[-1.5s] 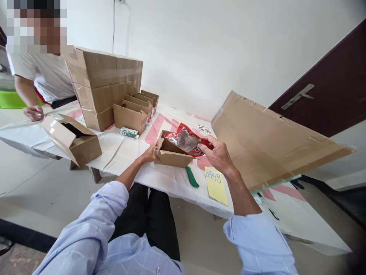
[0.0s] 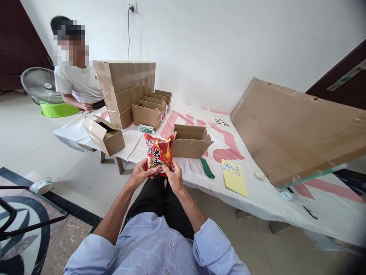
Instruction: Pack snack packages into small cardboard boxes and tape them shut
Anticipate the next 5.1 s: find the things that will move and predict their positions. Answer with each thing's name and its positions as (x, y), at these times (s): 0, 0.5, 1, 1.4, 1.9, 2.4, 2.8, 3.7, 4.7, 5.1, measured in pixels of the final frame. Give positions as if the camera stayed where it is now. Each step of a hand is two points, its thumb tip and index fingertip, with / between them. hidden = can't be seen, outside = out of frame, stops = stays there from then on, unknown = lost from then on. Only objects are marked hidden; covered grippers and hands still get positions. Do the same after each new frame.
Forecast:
red snack bag: (160, 154) (156, 146) (160, 118) (160, 116) (154, 141) (150, 154) (151, 143) (154, 152) (178, 144) (167, 137)
small open cardboard box: (190, 142) (190, 142) (190, 142) (190, 142) (190, 142) (190, 142) (190, 142) (148, 125) (149, 127) (144, 125)
left hand: (159, 168)/(156, 163) (154, 158)/(152, 155) (154, 133)/(153, 128) (154, 132)/(152, 126) (153, 150)/(150, 147) (149, 160)/(147, 157) (149, 152)/(146, 146) (146, 157)/(146, 153) (157, 145)/(152, 145) (149, 141)/(136, 134)
right hand: (162, 164)/(164, 161) (159, 154)/(159, 154) (163, 130)/(162, 127) (163, 129)/(163, 126) (157, 147)/(158, 148) (164, 162)/(165, 160) (201, 145)/(208, 135) (154, 127)/(152, 126) (176, 146)/(175, 146) (164, 136)/(165, 138)

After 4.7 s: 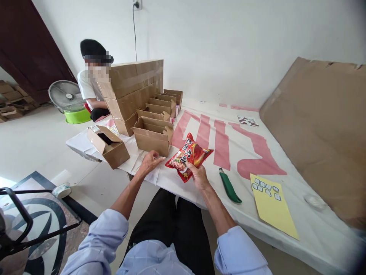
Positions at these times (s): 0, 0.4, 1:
red snack bag: (188, 157) (175, 147) (186, 157)
left hand: (163, 158)/(157, 156) (155, 152)/(140, 144) (154, 149)/(137, 140)
right hand: (185, 161)/(185, 159) (171, 147)/(172, 148) (183, 159)/(184, 161)

